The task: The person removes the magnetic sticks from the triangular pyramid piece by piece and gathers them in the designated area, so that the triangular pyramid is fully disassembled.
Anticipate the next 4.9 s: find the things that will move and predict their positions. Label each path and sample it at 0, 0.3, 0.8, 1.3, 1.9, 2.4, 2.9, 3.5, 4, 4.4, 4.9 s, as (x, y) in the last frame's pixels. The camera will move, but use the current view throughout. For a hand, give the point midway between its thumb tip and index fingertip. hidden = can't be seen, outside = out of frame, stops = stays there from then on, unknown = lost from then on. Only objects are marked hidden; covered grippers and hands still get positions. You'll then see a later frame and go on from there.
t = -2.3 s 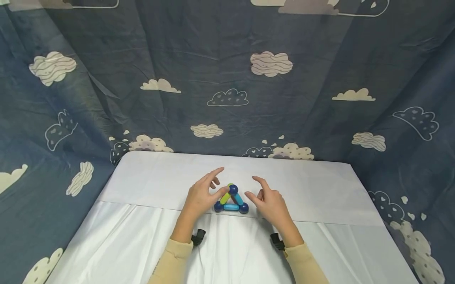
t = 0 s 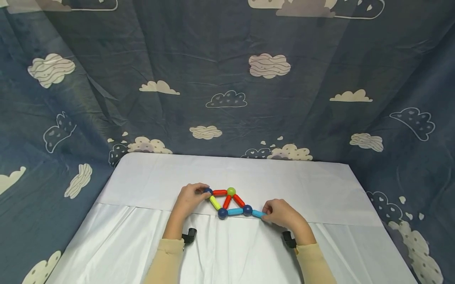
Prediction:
magnetic stick and ball pyramid structure: (233, 204) (237, 205) (244, 208) (240, 212) (241, 214) (242, 212) (243, 209) (245, 198) (252, 196) stops
dark blue magnetic ball: (209, 192) (211, 194) (218, 197) (219, 202) (219, 204) (217, 204) (218, 203) (220, 201) (219, 200) (221, 202) (217, 198)
yellow-green magnetic stick: (215, 203) (218, 204) (225, 207) (228, 209) (229, 211) (228, 211) (230, 209) (232, 204) stops
red magnetic stick: (220, 193) (223, 194) (229, 197) (231, 198) (233, 198) (233, 196) (233, 193) stops
lime green magnetic ball: (231, 192) (234, 192) (241, 195) (242, 195) (242, 196) (243, 194) (243, 189) stops
red magnetic stick: (227, 202) (230, 203) (237, 206) (239, 209) (241, 210) (241, 208) (243, 204) (243, 196) stops
left hand: (217, 190) (219, 192) (227, 195) (234, 205) (236, 207) (235, 208) (236, 207) (238, 202) (234, 200) (233, 201) (228, 197)
right hand: (270, 216) (273, 217) (268, 199) (239, 194) (238, 197) (238, 195) (240, 191) (250, 193) (243, 203) stops

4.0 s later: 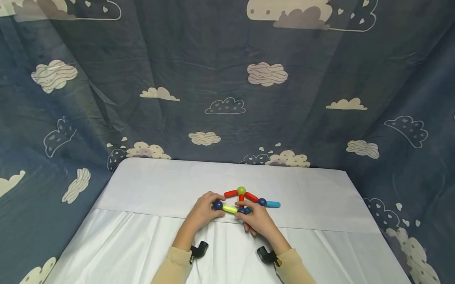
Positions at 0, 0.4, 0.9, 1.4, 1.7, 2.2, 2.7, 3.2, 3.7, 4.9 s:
dark blue magnetic ball: (218, 205) (219, 207) (215, 204) (201, 187) (186, 180) (165, 169) (160, 174) (163, 176) stops
left hand: (232, 205) (231, 206) (227, 203) (211, 187) (196, 177) (173, 167) (168, 173) (169, 174) (168, 173) (222, 187)

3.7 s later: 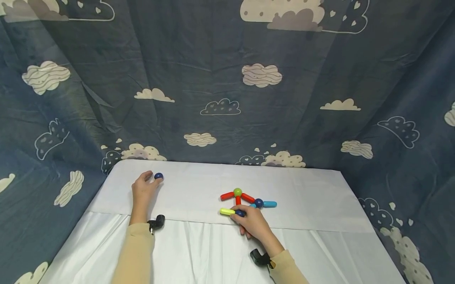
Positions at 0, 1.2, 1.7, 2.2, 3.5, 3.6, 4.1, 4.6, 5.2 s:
yellow-green magnetic stick: (227, 211) (227, 212) (229, 212) (227, 212) (217, 200) (213, 195) (205, 171) (203, 175) (203, 177)
left hand: (163, 174) (217, 188) (234, 205) (233, 210) (223, 200) (219, 195) (211, 170) (207, 174) (207, 174)

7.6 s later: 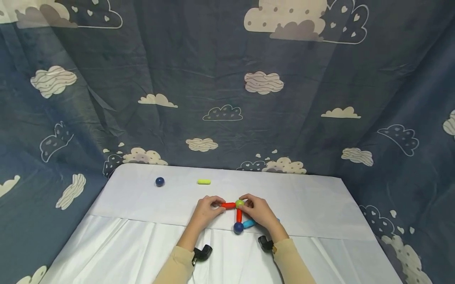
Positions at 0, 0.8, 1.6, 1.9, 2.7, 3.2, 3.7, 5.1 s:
red magnetic stick: (228, 205) (227, 205) (214, 183) (207, 179) (203, 185) stops
left hand: (232, 204) (232, 205) (219, 183) (212, 178) (206, 185) (206, 184) (208, 184) (244, 209)
right hand: (245, 202) (245, 208) (245, 208) (245, 208) (245, 208) (245, 208) (245, 208) (247, 214)

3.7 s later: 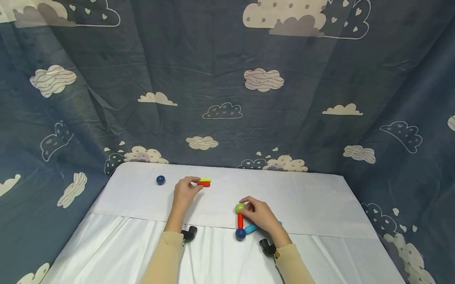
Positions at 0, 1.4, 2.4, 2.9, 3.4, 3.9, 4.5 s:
magnetic stick and ball pyramid structure: (247, 228) (246, 228) (250, 225) (252, 225) (251, 212) (250, 198) (251, 198)
lime green magnetic ball: (240, 208) (236, 209) (228, 209) (228, 212) (225, 209) stops
red magnetic stick: (240, 221) (238, 222) (235, 220) (237, 222) (236, 215) (234, 210) (236, 210)
left hand: (209, 183) (245, 207) (238, 207) (238, 214) (236, 209) stops
right hand: (245, 206) (248, 212) (253, 208) (255, 206) (256, 198) (246, 206) (246, 210)

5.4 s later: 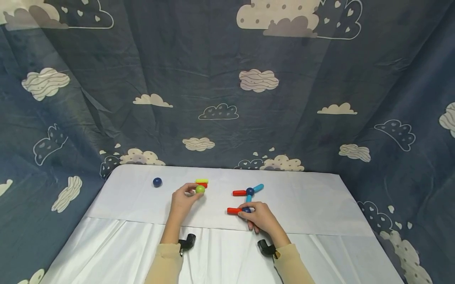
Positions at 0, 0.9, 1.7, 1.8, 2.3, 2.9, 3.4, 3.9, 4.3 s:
lime green magnetic ball: (200, 189) (168, 184) stops
left hand: (208, 189) (174, 183) (173, 183) (173, 183) (173, 184) (184, 181) (221, 194) (235, 209) (234, 209)

